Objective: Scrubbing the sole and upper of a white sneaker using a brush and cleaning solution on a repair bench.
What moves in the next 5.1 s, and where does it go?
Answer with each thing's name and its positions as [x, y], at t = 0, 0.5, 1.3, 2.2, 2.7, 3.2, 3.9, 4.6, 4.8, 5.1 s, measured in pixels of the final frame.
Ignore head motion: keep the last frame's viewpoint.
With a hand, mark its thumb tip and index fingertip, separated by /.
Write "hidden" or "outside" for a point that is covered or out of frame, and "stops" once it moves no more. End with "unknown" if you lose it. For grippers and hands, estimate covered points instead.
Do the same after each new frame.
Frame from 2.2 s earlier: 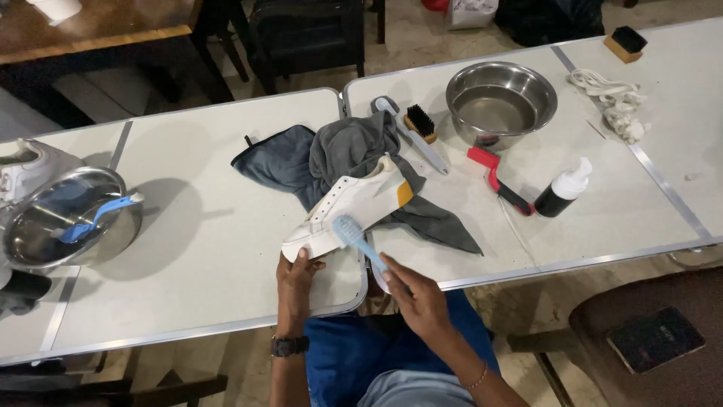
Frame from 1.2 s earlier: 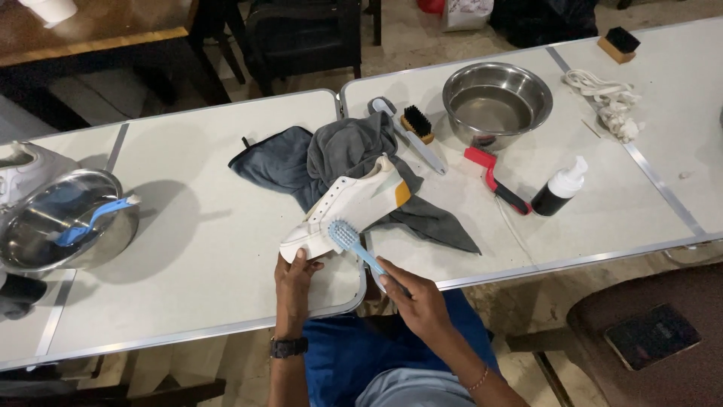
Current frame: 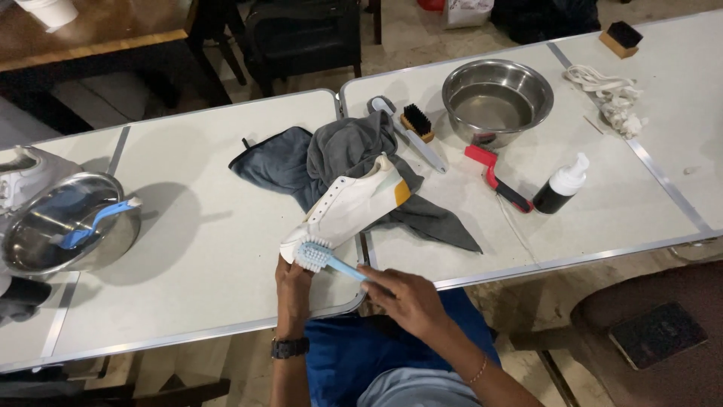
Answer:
light blue scrub brush: [340, 267] [339, 256] [361, 241] [337, 253] [349, 234] [351, 225] [339, 221] [353, 221] [378, 209] [350, 222]
left hand: [306, 257]/[305, 234] [295, 253]/[295, 233] [289, 246]/[299, 235] [292, 250]/[300, 243] [290, 244]/[301, 237] stops
right hand: [365, 290]/[360, 265] [363, 262]/[365, 249] [381, 242]/[388, 235] [359, 251]/[370, 248] [369, 236]/[381, 235] [375, 225]/[387, 228] [360, 214]/[377, 223] [376, 217]/[388, 230] [399, 207]/[410, 220] [373, 218]/[386, 227]

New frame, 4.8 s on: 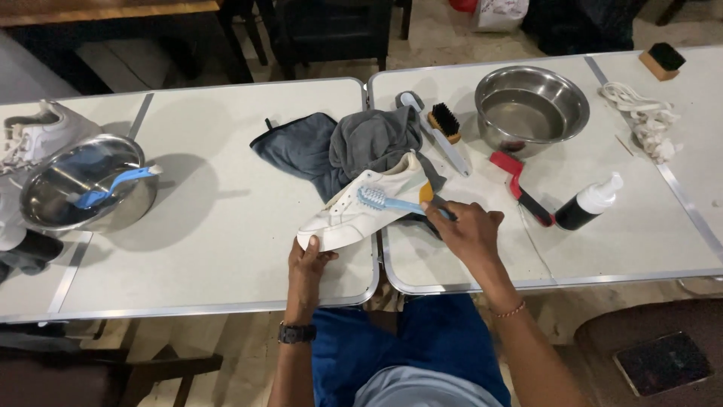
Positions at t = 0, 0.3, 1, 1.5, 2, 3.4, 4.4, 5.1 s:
white sneaker with yellow heel patch: [368, 206] [368, 203] [365, 210] [363, 213] [360, 215] [402, 193] stops
light blue scrub brush: [401, 205] [372, 215] [406, 215] [400, 224] [402, 223] [414, 229] [441, 224] [445, 218]
left hand: [310, 228]/[317, 222] [311, 230]/[319, 225] [320, 236]/[311, 224] [327, 238]/[314, 229] [324, 238]/[310, 230] [351, 197]/[350, 203] [351, 191]/[351, 197] [349, 191]/[349, 196]
right hand: [424, 205]/[431, 220] [397, 214]/[407, 224] [427, 219]/[435, 237] [424, 227]/[436, 244] [425, 236]/[435, 248] [436, 236]/[453, 267] [461, 233]/[470, 250] [465, 228]/[478, 256]

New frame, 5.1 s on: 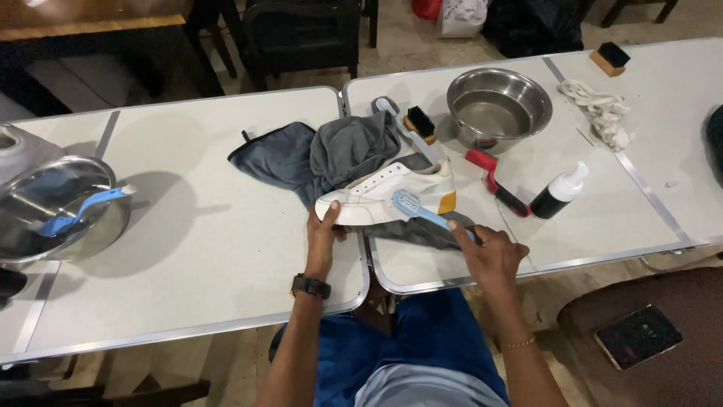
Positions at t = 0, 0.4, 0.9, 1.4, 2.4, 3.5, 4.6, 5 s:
white sneaker with yellow heel patch: [387, 196] [387, 195] [387, 195] [387, 197] [389, 200] [389, 201] [392, 214] [392, 215]
light blue scrub brush: [432, 217] [419, 217] [404, 205] [408, 198] [411, 202] [411, 198] [386, 215] [384, 217]
left hand: [336, 197]/[335, 203] [337, 196]/[335, 205] [336, 196]/[335, 204] [337, 197]/[335, 203] [339, 199]/[335, 202] [340, 201]/[335, 201] [347, 205]/[330, 194] [346, 209]/[328, 192]
right hand: [452, 225]/[466, 251] [439, 225]/[449, 250] [424, 210]/[440, 238] [425, 207]/[440, 236] [430, 211]/[444, 243] [427, 205]/[448, 237] [403, 223]/[424, 250] [400, 231]/[426, 252]

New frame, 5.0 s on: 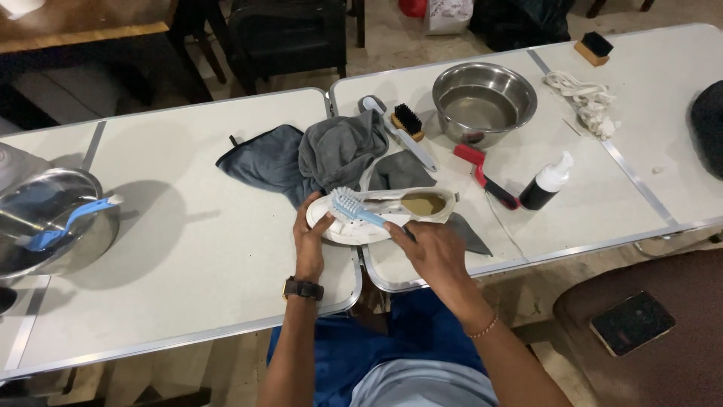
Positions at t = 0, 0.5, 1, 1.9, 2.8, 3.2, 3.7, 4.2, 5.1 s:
light blue scrub brush: [371, 217] [409, 203] [432, 195] [417, 195] [485, 209] [481, 218] [472, 231] [456, 244] [442, 249]
left hand: [333, 211]/[315, 194] [336, 220]/[314, 186] [335, 224]/[318, 187] [334, 224]/[321, 190] [332, 227]/[324, 193] [332, 216]/[316, 195] [358, 222]/[358, 193] [395, 225]/[402, 194] [383, 225]/[368, 205]
right hand: [387, 230]/[414, 250] [432, 205]/[454, 237] [452, 194]/[474, 222] [437, 197]/[460, 223] [503, 208]/[525, 247] [501, 226]/[500, 261] [490, 254]/[477, 268] [468, 272]/[462, 276] [454, 277]/[452, 284]

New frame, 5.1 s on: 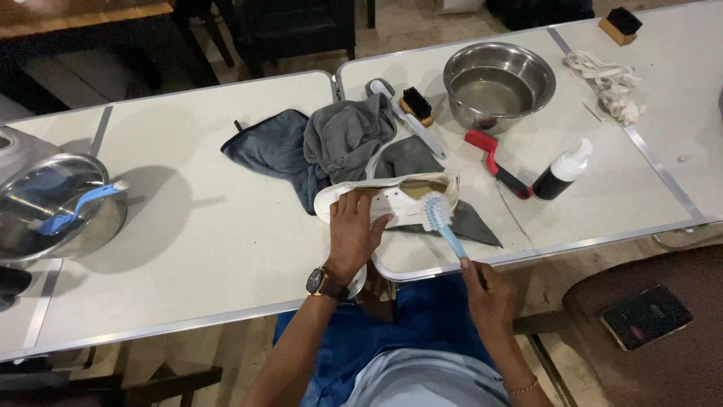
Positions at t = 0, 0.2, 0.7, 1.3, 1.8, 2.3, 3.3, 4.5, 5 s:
white sneaker with yellow heel patch: [387, 201] [387, 201] [387, 201] [386, 201] [393, 201] [393, 195] [389, 182] [382, 182] [381, 182]
light blue scrub brush: [452, 239] [452, 240] [451, 241] [458, 238] [439, 235] [450, 220] [441, 217] [443, 203] [428, 212]
left hand: [391, 214]/[376, 192] [390, 214]/[373, 197] [388, 211]/[371, 199] [386, 209]/[371, 199] [387, 198]/[373, 205] [389, 181]/[376, 181] [363, 199]/[337, 187] [336, 201]/[328, 196] [335, 201]/[328, 197]
right hand: [464, 268]/[461, 275] [462, 269]/[462, 283] [462, 269]/[460, 277] [468, 266]/[468, 271] [452, 261]/[454, 259] [461, 239]/[462, 258] [453, 237]/[453, 263] [457, 222]/[464, 256] [441, 229]/[451, 260]

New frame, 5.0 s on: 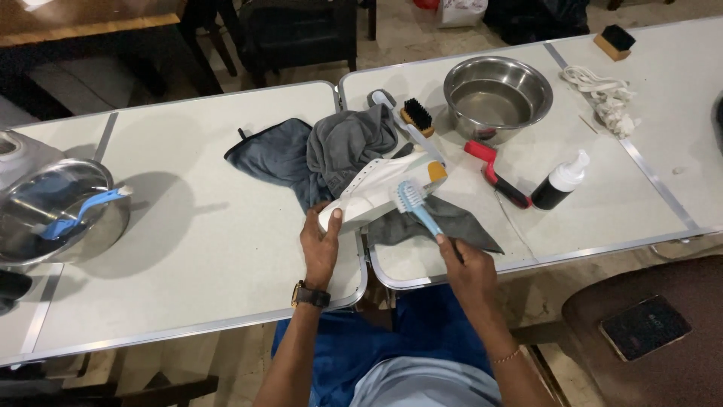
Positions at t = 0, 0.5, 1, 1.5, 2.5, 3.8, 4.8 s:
light blue scrub brush: [427, 219] [423, 221] [427, 216] [438, 210] [436, 217] [444, 211] [432, 209]
right hand: [440, 236]/[450, 267] [435, 236]/[446, 268] [439, 231]/[452, 264] [452, 231]/[459, 262] [448, 234]/[457, 267] [457, 229]/[463, 262] [446, 227]/[457, 261]

